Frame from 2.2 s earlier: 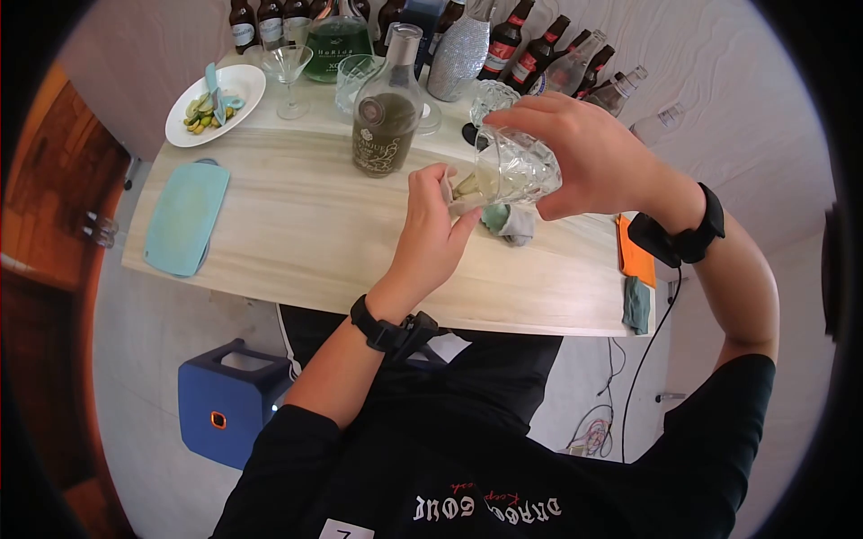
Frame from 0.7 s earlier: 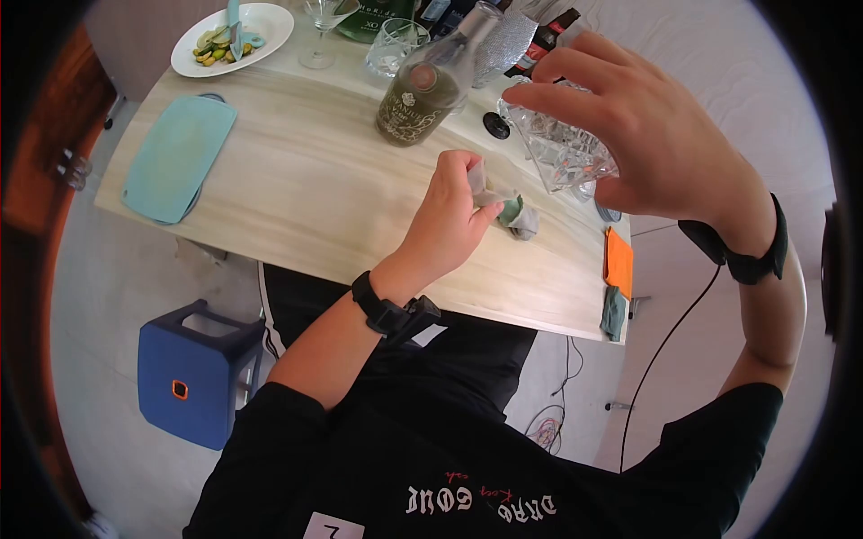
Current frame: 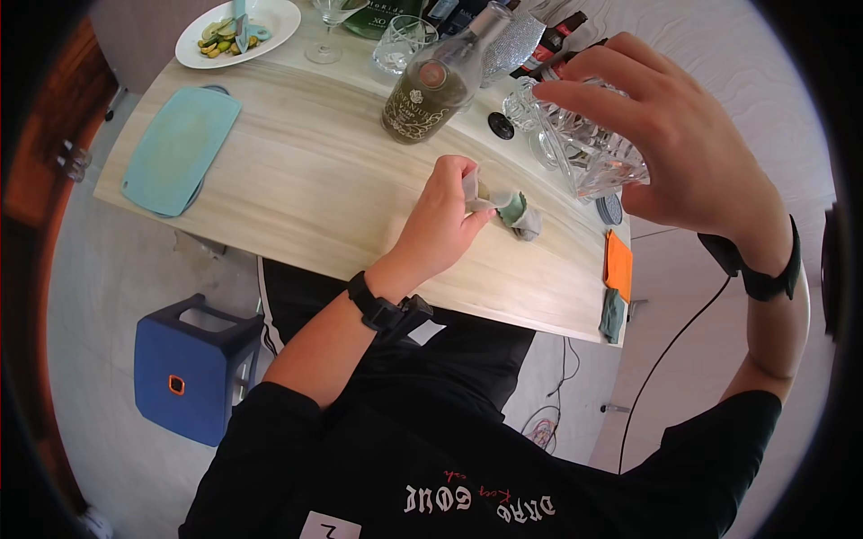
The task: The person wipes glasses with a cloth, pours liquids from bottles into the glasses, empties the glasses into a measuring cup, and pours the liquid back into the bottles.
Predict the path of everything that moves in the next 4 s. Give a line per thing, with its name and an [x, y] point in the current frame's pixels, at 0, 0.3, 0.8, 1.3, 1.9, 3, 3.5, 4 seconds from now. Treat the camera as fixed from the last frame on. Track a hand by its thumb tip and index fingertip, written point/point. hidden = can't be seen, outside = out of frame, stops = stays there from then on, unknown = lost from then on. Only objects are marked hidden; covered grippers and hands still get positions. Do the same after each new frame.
cut-glass tumbler: [591, 140] [570, 150] [515, 172] [513, 176] [504, 176] [506, 173] [495, 178] [486, 181]
right hand: [641, 165]/[552, 100] [623, 172]/[527, 112] [556, 188]/[482, 141] [555, 189]/[482, 141] [549, 186]/[473, 142] [553, 188]/[474, 139] [547, 181]/[462, 140] [542, 179]/[462, 141]

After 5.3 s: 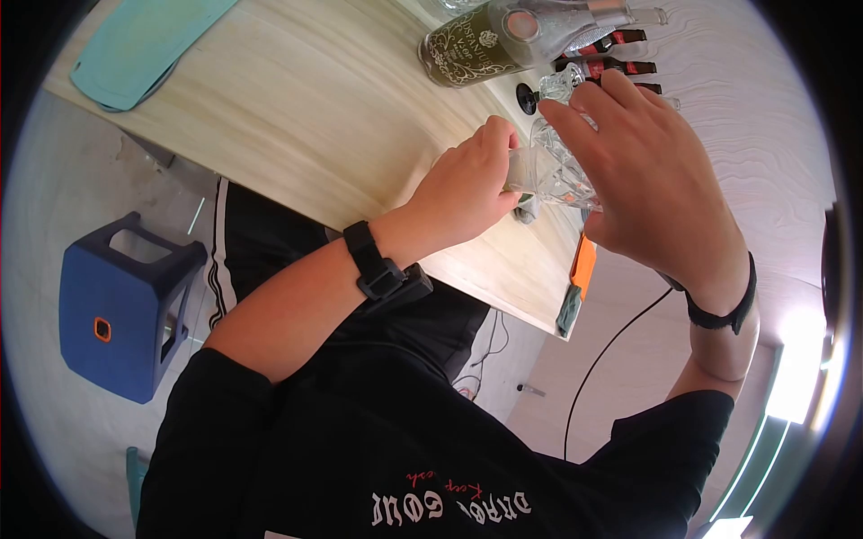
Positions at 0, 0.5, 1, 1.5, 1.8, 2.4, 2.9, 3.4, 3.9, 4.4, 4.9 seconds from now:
cut-glass tumbler: [564, 167] [563, 166] [562, 164] [562, 165] [587, 169] [600, 199] [582, 211] [578, 215] [588, 246] [566, 270] [484, 277]
clear plastic measuring cup: [527, 170] [526, 169] [526, 169] [526, 169] [527, 168] [521, 169] [518, 155] [506, 121] stops
right hand: [618, 187]/[565, 116] [617, 182]/[564, 114] [616, 183]/[563, 113] [615, 185]/[560, 113] [615, 200]/[583, 113] [592, 236]/[625, 164] [577, 239]/[596, 182] [574, 237]/[590, 193] [592, 279]/[591, 208] [591, 313]/[580, 226] [521, 217]/[527, 193]

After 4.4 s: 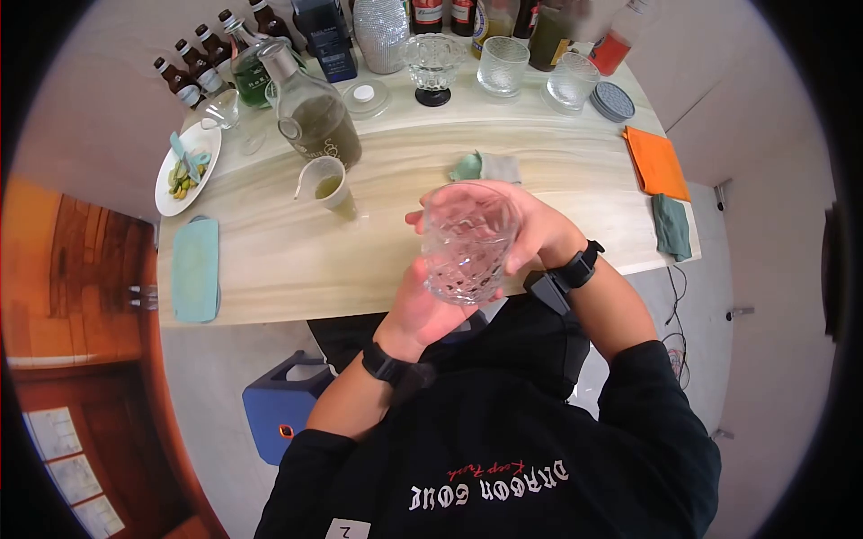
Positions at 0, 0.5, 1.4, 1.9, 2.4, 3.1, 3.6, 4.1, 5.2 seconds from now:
cut-glass tumbler: [468, 244] [378, 307] [357, 265] [397, 238] [409, 236] [447, 226] [452, 245] [444, 236] [450, 241]
green and gray cloth: [483, 168] [462, 189] [430, 211] [457, 222] [454, 279] [500, 229] [512, 235] [495, 277] [519, 257]
left hand: [408, 259]/[484, 226] [360, 355]/[397, 265] [357, 316]/[367, 233] [428, 287]/[379, 221] [413, 287]/[424, 218] [406, 256]/[412, 197] [383, 246]/[451, 208] [440, 277]/[446, 204] [392, 256]/[451, 210]
right hand: [522, 270]/[435, 196] [483, 199]/[466, 176] [415, 237]/[420, 204] [461, 240]/[446, 202] [455, 298]/[438, 241] [493, 268]/[514, 180] [520, 282]/[514, 189] [494, 303]/[506, 230] [508, 302]/[513, 220]

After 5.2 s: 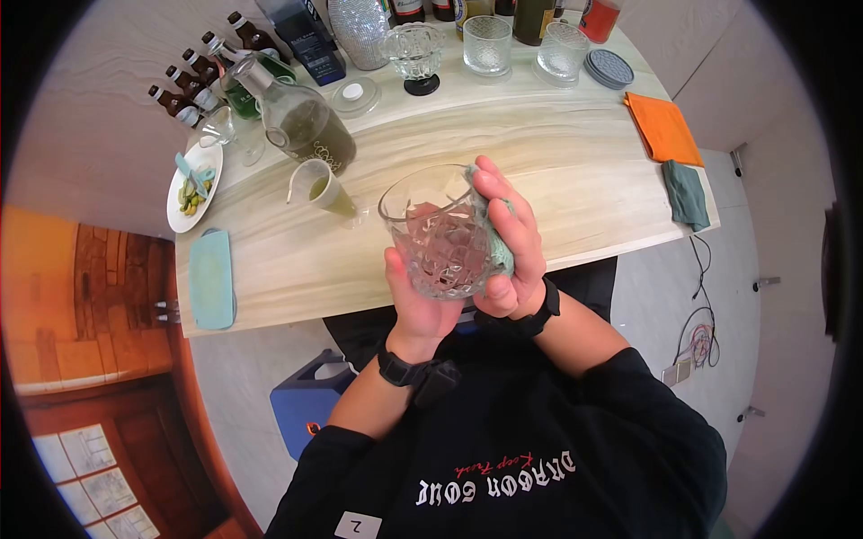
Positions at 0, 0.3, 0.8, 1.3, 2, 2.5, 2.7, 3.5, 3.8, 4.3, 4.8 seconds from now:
cut-glass tumbler: [438, 229] [429, 222] [448, 251] [447, 292] [436, 223] [437, 224] [451, 222] [451, 224] [446, 211] [460, 159] [377, 67]
green and gray cloth: [498, 240] [477, 256] [461, 201] [438, 265] [477, 213] [486, 213] [466, 214] [527, 143] [497, 140] stops
left hand: [378, 251]/[440, 198] [375, 235]/[429, 192] [408, 280]/[437, 206] [415, 275]/[456, 232] [444, 272]/[411, 213] [454, 286]/[408, 189] [481, 273]/[409, 189] [472, 263]/[422, 192] [474, 249]/[422, 189] [442, 255]/[407, 211] [357, 256]/[339, 247]
right hand: [496, 288]/[489, 201] [469, 291]/[457, 229] [497, 188]/[437, 161] [452, 264]/[423, 256] [500, 223]/[477, 171] [510, 216]/[473, 170] [495, 204]/[453, 185] [509, 143]/[518, 147] [475, 205]/[463, 138] [455, 193]/[457, 126] [367, 91]/[381, 25]

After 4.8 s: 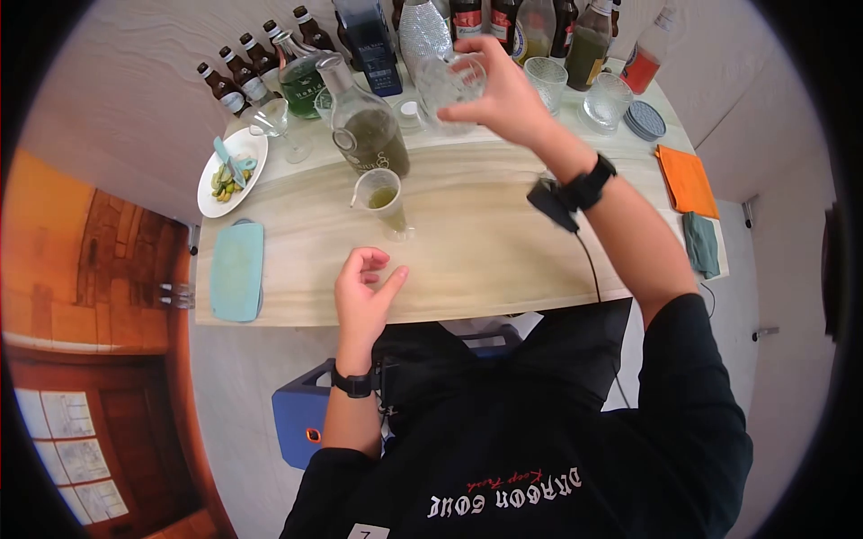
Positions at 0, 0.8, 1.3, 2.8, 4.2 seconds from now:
cut-glass tumbler: [449, 92] [406, 100] [408, 101] [404, 95] [404, 95]
clear plastic measuring cup: [383, 199] [383, 199] [383, 199] [415, 173] [511, 80]
round clear bottle with gold lettering: [368, 136] [368, 136] [368, 136] [366, 133] [454, 175]
left hand: [404, 269]/[386, 258] [398, 264]/[381, 253] [398, 264]/[379, 254] [387, 161]/[351, 113] [427, 213]/[433, 149]
right hand: [443, 113]/[461, 52] [413, 101]/[397, 64] [420, 104]/[390, 71] [411, 206]/[409, 167] [516, 121]/[504, 70]

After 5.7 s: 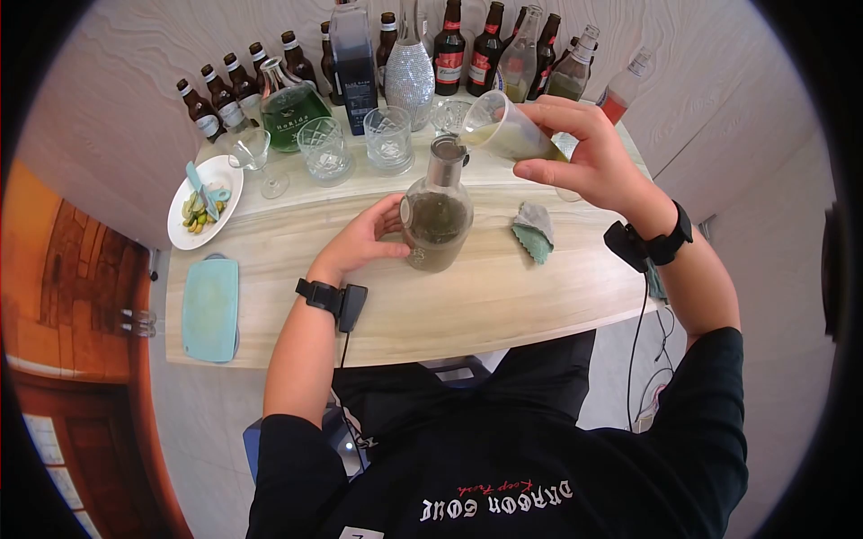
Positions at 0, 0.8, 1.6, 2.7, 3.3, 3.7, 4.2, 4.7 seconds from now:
clear plastic measuring cup: [508, 132] [510, 130] [511, 130] [511, 126] [511, 121] [506, 118] [453, 120] [419, 136]
right hand: [518, 173]/[506, 115] [520, 171]/[507, 113] [522, 169]/[508, 110] [525, 159]/[506, 107] [527, 161]/[505, 100] [521, 151]/[504, 98] [498, 121]/[470, 87] [475, 83]/[484, 71]

